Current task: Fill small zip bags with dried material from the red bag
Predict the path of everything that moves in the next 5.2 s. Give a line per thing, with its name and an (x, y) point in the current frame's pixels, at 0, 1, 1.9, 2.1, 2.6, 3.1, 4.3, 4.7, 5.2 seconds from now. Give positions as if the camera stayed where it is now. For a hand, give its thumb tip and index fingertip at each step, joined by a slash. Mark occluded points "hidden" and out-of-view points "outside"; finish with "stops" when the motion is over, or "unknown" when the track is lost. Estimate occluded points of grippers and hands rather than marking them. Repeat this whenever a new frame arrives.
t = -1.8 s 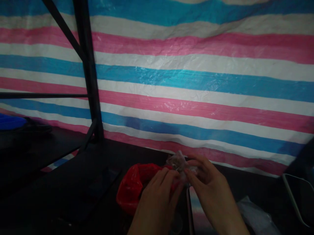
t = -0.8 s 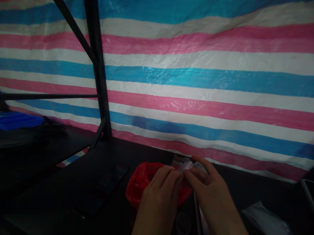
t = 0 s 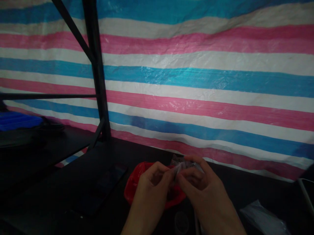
small clear zip bag: (185, 169) (166, 172) (159, 172) (160, 172) (164, 173) hidden (250, 205) stops
small clear zip bag: hidden hidden hidden hidden hidden hidden (197, 166) (177, 163) (162, 162)
left hand: (175, 169)/(171, 178) (158, 171)/(162, 163) (155, 164)/(161, 164) (155, 165)/(161, 164) (153, 161)/(159, 156) (145, 157)/(149, 154) (159, 162)/(163, 164) (181, 167)/(177, 175) (160, 156)/(156, 169)
right hand: (174, 171)/(183, 159) (166, 175)/(164, 166) (168, 173)/(166, 160) (167, 175)/(165, 159) (176, 167)/(176, 160) unknown

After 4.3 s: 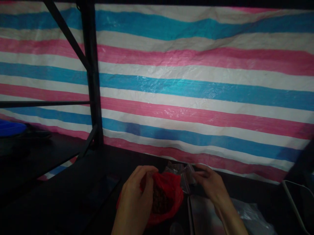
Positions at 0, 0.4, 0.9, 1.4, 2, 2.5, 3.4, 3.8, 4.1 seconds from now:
small clear zip bag: (191, 173) (172, 172) (157, 172) (161, 179) (154, 185) (164, 181) (240, 205) stops
small clear zip bag: (192, 178) (192, 178) (192, 178) (192, 178) (192, 178) hidden hidden (192, 177) (179, 183)
left hand: (154, 171)/(158, 173) (176, 176)/(172, 184) (155, 166)/(151, 179) (133, 184)/(134, 169) (129, 182)/(136, 167) (131, 176)/(135, 167) (138, 175)/(141, 168) (138, 174)/(141, 168) (165, 171)/(167, 185)
right hand: (193, 170)/(194, 166) (166, 180)/(174, 170) (169, 168)/(170, 164) (165, 178)/(166, 166) (157, 183)/(158, 166) (173, 173)/(177, 166) unknown

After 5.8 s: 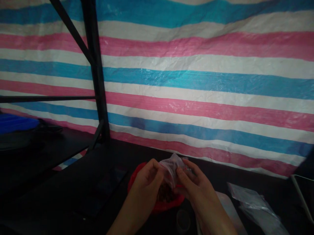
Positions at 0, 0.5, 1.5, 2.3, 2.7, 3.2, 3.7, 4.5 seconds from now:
small clear zip bag: (173, 169) (165, 166) (162, 169) (165, 170) (204, 181) (244, 192) stops
small clear zip bag: (190, 177) (190, 177) (190, 177) (190, 177) (190, 177) (189, 177) (184, 164) (176, 172)
left hand: (168, 167)/(163, 176) (155, 169)/(160, 164) (155, 170)/(160, 168) (156, 168)/(160, 166) (141, 163)/(145, 162) (143, 166)/(149, 164) (165, 166)/(170, 168) (172, 167)/(168, 181)
right hand: (175, 166)/(179, 159) (166, 172)/(167, 163) (166, 169)/(168, 157) (169, 168)/(173, 157) unknown

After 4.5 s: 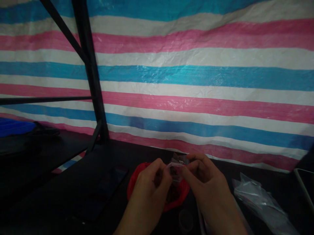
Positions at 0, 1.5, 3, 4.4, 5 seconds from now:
small clear zip bag: (176, 171) (162, 172) (231, 184) stops
small clear zip bag: (180, 158) hidden hidden (169, 167) (167, 170)
left hand: (172, 166)/(168, 180) (134, 175)/(145, 171) (153, 171)/(163, 161) (168, 161)/(164, 173) (149, 159)/(149, 159)
right hand: (177, 163)/(184, 157) (168, 166)/(166, 161) unknown

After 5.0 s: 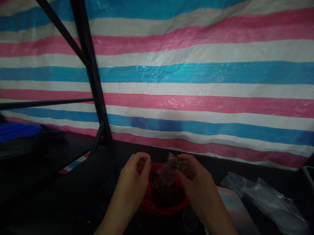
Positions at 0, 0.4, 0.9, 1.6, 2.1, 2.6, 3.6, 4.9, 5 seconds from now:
small clear zip bag: (169, 170) (167, 168) (174, 161) (224, 175) stops
small clear zip bag: hidden hidden hidden hidden hidden (187, 164) (177, 173) (171, 166) (170, 169)
left hand: (151, 159)/(152, 158) (164, 162)/(168, 161) (160, 158)/(159, 156) (160, 160)/(155, 157) (159, 161)/(160, 160) (164, 164)/(167, 163) (179, 168)/(176, 180) (158, 166)/(157, 174) (153, 168)/(157, 173)
right hand: (175, 168)/(175, 158) (173, 166)/(173, 153) (186, 160)/(185, 154) (256, 175)/(249, 172) (186, 176)/(181, 178) (189, 167)/(185, 163) (179, 166)/(182, 162) (174, 162)/(175, 156) (175, 165)/(175, 158)

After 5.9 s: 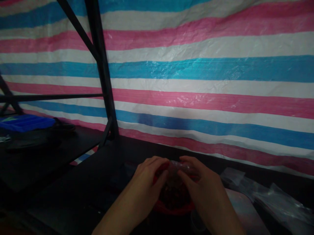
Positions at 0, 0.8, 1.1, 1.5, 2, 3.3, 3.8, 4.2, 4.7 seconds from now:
small clear zip bag: (179, 168) (175, 169) (171, 164) (172, 166) (176, 159) (177, 162) (177, 163) (177, 162) (187, 160)
left hand: (165, 172)/(174, 167) (169, 168)/(179, 168) (165, 161)/(173, 160) (168, 168)/(177, 165) (171, 165)/(178, 159) (167, 171)/(175, 165) (165, 171)/(174, 164) (167, 172)/(172, 160) (184, 170)/(178, 158)
right hand: (181, 169)/(178, 157) (183, 163)/(178, 151) (177, 167)/(178, 151) (178, 169)/(173, 159) (177, 169)/(174, 160) (176, 167)/(175, 160) (175, 169)/(174, 161) (175, 168)/(175, 157) (190, 159)/(195, 148)

